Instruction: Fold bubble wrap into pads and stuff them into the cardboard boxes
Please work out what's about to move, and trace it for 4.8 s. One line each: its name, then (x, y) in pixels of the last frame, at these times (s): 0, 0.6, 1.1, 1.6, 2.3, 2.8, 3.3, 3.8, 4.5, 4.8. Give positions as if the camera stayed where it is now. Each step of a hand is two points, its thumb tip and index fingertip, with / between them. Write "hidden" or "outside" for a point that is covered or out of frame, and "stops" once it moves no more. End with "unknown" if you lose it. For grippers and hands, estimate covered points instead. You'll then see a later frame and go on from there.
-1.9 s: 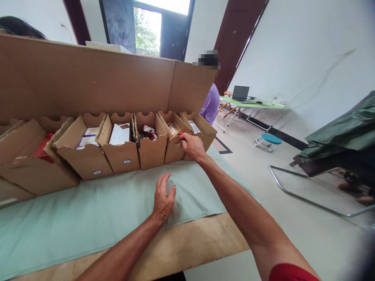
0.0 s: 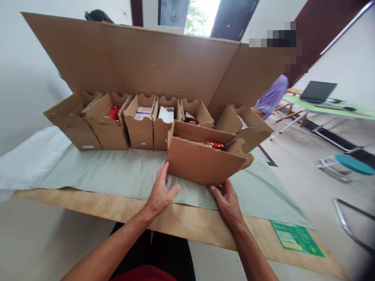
cardboard box with red snack bag: (205, 156) (183, 146) stops
bubble wrap sheet: hidden hidden (28, 153) (35, 156) (161, 190) (163, 196) (166, 211) (175, 208) (174, 214) (179, 215)
left hand: (177, 185)/(167, 163) (135, 176)/(134, 162) (28, 162)/(25, 157) (39, 161)/(38, 166) (175, 203)/(167, 194) (171, 206)/(166, 195) (177, 258)/(177, 256) (172, 228)/(179, 215) (137, 236)/(156, 221) (148, 226)/(157, 225)

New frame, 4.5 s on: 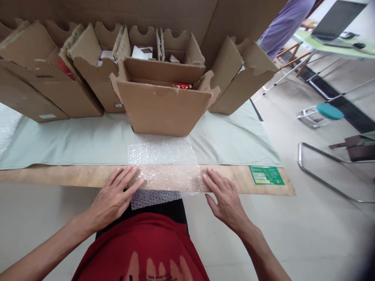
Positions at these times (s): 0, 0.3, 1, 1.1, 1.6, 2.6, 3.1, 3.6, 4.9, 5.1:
bubble wrap sheet: (164, 172) (167, 172) (168, 172) (168, 171) (168, 172) (123, 161) (121, 156) (124, 155) (127, 158) (128, 159)
left hand: (130, 193)/(146, 180) (137, 185)/(146, 183) (141, 165)/(139, 168) (141, 165)/(140, 165) (137, 164)/(139, 154) (120, 188)/(129, 170) (113, 159)/(117, 163) (115, 161)/(112, 148) (108, 154)/(107, 147) (122, 164)/(127, 157)
right hand: (210, 191)/(201, 173) (197, 194)/(193, 176) (194, 171)/(198, 178) (194, 171)/(197, 175) (194, 169)/(196, 170) (135, 179)/(132, 173) (132, 173)/(121, 160) (130, 177)/(125, 166) (133, 157)/(135, 155) (135, 165)/(137, 162)

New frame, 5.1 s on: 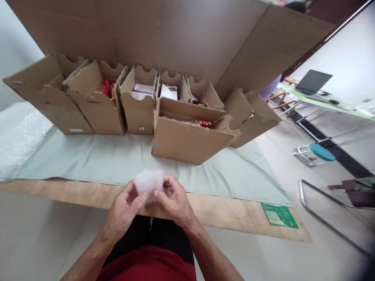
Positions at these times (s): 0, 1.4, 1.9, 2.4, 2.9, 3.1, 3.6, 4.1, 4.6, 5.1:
cardboard box with red snack bag: (192, 133) (194, 131) (193, 129) (188, 137) (170, 163) (191, 145) (180, 175) (258, 206) (259, 164) (257, 153)
bubble wrap sheet: (149, 185) (233, 129) (207, 143) (204, 155) (199, 170) (199, 170) (199, 170) (199, 170) hidden hidden
left hand: (144, 190)/(146, 182) (192, 152)/(202, 151) (189, 153)/(201, 146) (167, 142)/(160, 128) (139, 179)/(131, 163) (151, 171)/(144, 153) (137, 178)/(136, 162) (205, 182)/(206, 164) (200, 186)/(201, 166) (199, 190)/(205, 171)
right hand: (156, 192)/(158, 189) (253, 122)/(243, 123) (216, 140)/(209, 142) (215, 158)/(216, 146) (204, 187)/(203, 177) (219, 178)/(217, 171) (211, 224)/(220, 184) (254, 238)/(283, 216) (258, 184)/(306, 182) (245, 168)/(293, 169)

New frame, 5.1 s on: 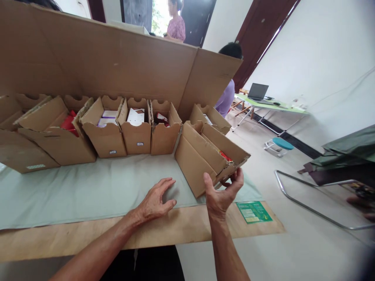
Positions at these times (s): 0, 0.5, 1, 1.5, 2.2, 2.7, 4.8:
cardboard box with red snack bag: (208, 158) (200, 146) (188, 138) (188, 129) (181, 125) stops
cardboard box with dark red packet: (165, 127) (165, 127) (165, 127) (165, 127) (162, 130) (180, 167) (214, 153)
left hand: (172, 202)/(176, 182) (172, 202)/(176, 184) (173, 205)/(177, 189) (173, 206)/(179, 191) (156, 177)/(158, 173) (136, 170)/(132, 160) (64, 188)/(67, 174)
right hand: (204, 172)/(238, 166) (193, 154)/(223, 149) (188, 152)/(206, 141) (193, 143)/(206, 131) (165, 135)/(161, 122) (200, 187)/(195, 187) unknown

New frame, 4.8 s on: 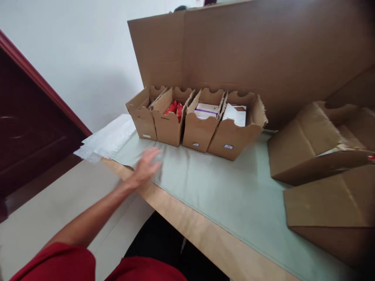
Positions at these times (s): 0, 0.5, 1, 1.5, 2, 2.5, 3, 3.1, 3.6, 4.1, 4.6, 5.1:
bubble wrap sheet: hidden (113, 136) (135, 167) (209, 194) (204, 201) (211, 212) (197, 224) (202, 222) (206, 227) (208, 224) (203, 216) (202, 214)
left hand: (159, 163)/(162, 153) (113, 148)/(113, 147) (144, 166)/(140, 166) (223, 223)/(210, 219) (215, 225)/(205, 223) (206, 239)/(203, 253) outside outside/(211, 277) (163, 229)/(179, 221) (175, 206)/(172, 206) (174, 202)/(167, 205) (171, 197)/(169, 190)

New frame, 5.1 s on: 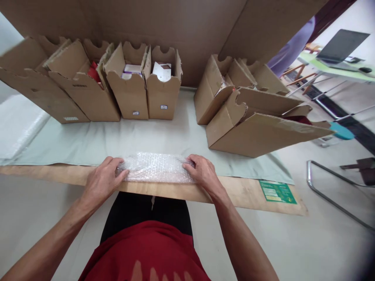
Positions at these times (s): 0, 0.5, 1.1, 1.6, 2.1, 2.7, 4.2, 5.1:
cardboard box with dark red packet: (259, 123) (259, 123) (259, 123) (259, 123) (259, 123) (259, 123) (259, 123) (271, 128)
bubble wrap sheet: (156, 168) (167, 161) (174, 165) (172, 149) (172, 150) (169, 149) (168, 169) (266, 182)
left hand: (124, 168)/(123, 163) (134, 140)/(139, 133) (153, 172)/(173, 165) (164, 158)/(166, 149) (158, 159)/(162, 148) (155, 169)/(165, 158) (164, 165)/(156, 145) (245, 123)/(252, 117)
right hand: (186, 164)/(186, 165) (190, 174)/(191, 156) (181, 188)/(175, 185) (181, 163)/(184, 148) (176, 172)/(172, 160) (180, 168)/(169, 162) (173, 171)/(172, 159) (285, 183)/(279, 182)

